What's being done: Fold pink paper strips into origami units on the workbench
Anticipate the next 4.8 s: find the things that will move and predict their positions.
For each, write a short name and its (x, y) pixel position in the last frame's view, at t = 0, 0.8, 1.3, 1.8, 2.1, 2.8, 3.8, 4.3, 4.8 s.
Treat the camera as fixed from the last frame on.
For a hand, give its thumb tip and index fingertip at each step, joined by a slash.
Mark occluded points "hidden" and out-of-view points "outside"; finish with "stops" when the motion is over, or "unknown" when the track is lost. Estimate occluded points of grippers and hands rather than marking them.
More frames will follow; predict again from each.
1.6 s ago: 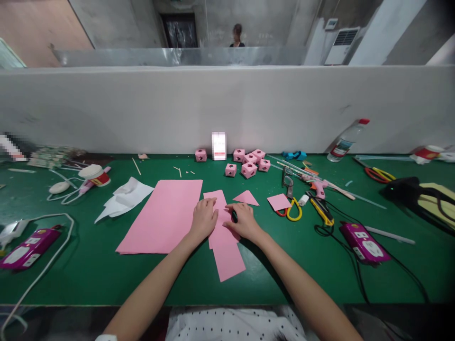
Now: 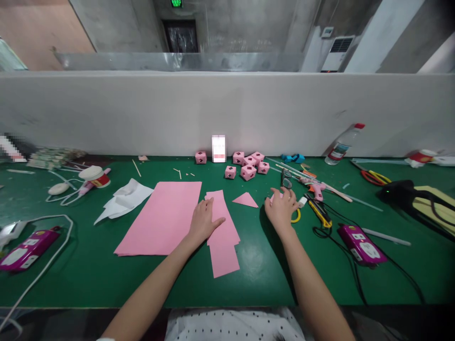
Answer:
long pink paper strip: (223, 247) (224, 240) (229, 230) (226, 232) (223, 230) (221, 234) (221, 241) stops
left hand: (223, 217)/(214, 199) (221, 210)/(220, 197) (223, 208)/(223, 207) (221, 208)/(222, 206) (222, 207)/(221, 208) (223, 208)/(224, 209) (232, 217)/(234, 215) stops
right hand: (270, 199)/(272, 190) (233, 211)/(232, 202) (242, 204)/(240, 199) (233, 213)/(223, 203) (241, 203)/(230, 204) (230, 215)/(229, 207) (234, 207)/(233, 213) (242, 202)/(236, 209) (239, 204)/(235, 210)

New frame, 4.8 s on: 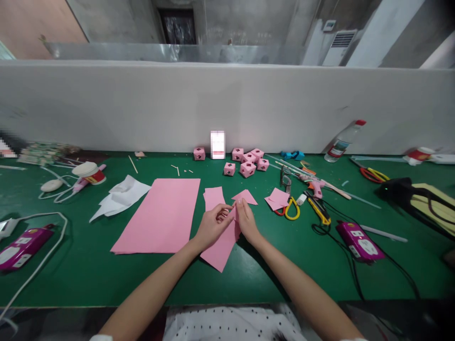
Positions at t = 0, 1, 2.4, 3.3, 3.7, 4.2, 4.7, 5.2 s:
long pink paper strip: (223, 240) (224, 256) (228, 249) (221, 255) (222, 257) (220, 256) (220, 250) (233, 250)
left hand: (233, 217)/(233, 210) (225, 208)/(226, 210) (224, 206)/(224, 208) (224, 206)/(224, 208) (226, 211)/(230, 205) (227, 212)/(230, 206) (227, 213)/(229, 205) (230, 219)/(229, 208)
right hand: (238, 201)/(234, 207) (225, 217)/(221, 222) (225, 211)/(224, 218) (224, 215)/(226, 221) (226, 216)/(225, 219) (226, 215)/(223, 218) (229, 211)/(232, 217) (229, 210)/(229, 215)

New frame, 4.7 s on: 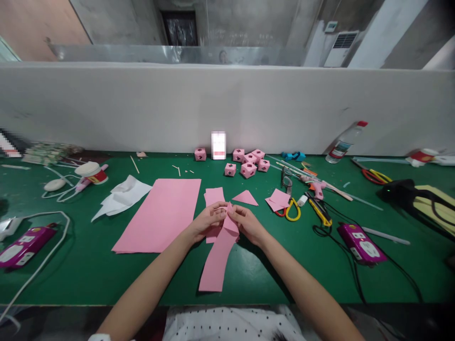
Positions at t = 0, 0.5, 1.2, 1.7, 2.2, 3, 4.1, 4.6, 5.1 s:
long pink paper strip: (220, 251) (233, 251) (232, 251) (233, 254) (231, 249) (234, 256) (232, 252) stops
left hand: (227, 214)/(230, 206) (230, 219)/(230, 209) (230, 220)/(230, 212) (226, 211)/(225, 214) (225, 209)/(223, 213) (224, 208)/(226, 208) (225, 211)/(224, 214) (224, 212)/(223, 214) (223, 210)/(221, 214)

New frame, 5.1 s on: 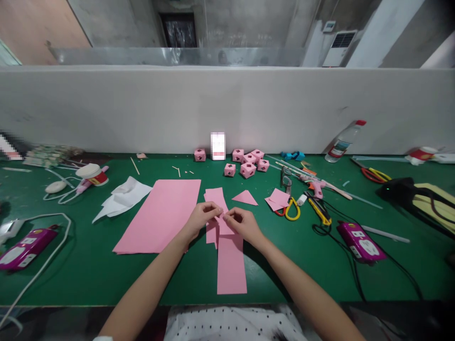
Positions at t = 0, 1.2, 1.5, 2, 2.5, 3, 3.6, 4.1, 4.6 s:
long pink paper strip: (230, 253) (229, 258) (230, 256) (228, 248) (228, 247) (227, 244) (224, 243) (222, 240) (219, 236)

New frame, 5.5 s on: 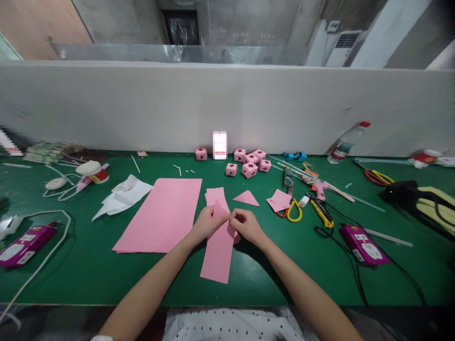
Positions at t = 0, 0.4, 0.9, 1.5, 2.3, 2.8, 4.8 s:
long pink paper strip: (219, 242) (217, 236) (221, 242) (228, 248) (231, 248) (222, 240) (225, 237)
left hand: (230, 214)/(224, 219) (224, 208)/(222, 211) (223, 206)/(220, 212) (223, 204)/(220, 210) (226, 207)/(218, 215) (215, 200)/(208, 208) (218, 204)/(222, 203)

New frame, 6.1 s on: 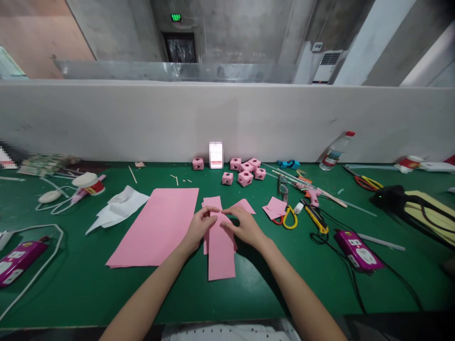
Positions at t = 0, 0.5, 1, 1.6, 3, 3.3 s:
long pink paper strip: (221, 247) (229, 238) (230, 236) (220, 235) (221, 221) (223, 223)
right hand: (223, 224)/(221, 211) (225, 219)/(223, 213) (230, 211)/(227, 212) (228, 213)/(227, 217) (236, 207)/(234, 208) (234, 207)/(232, 208)

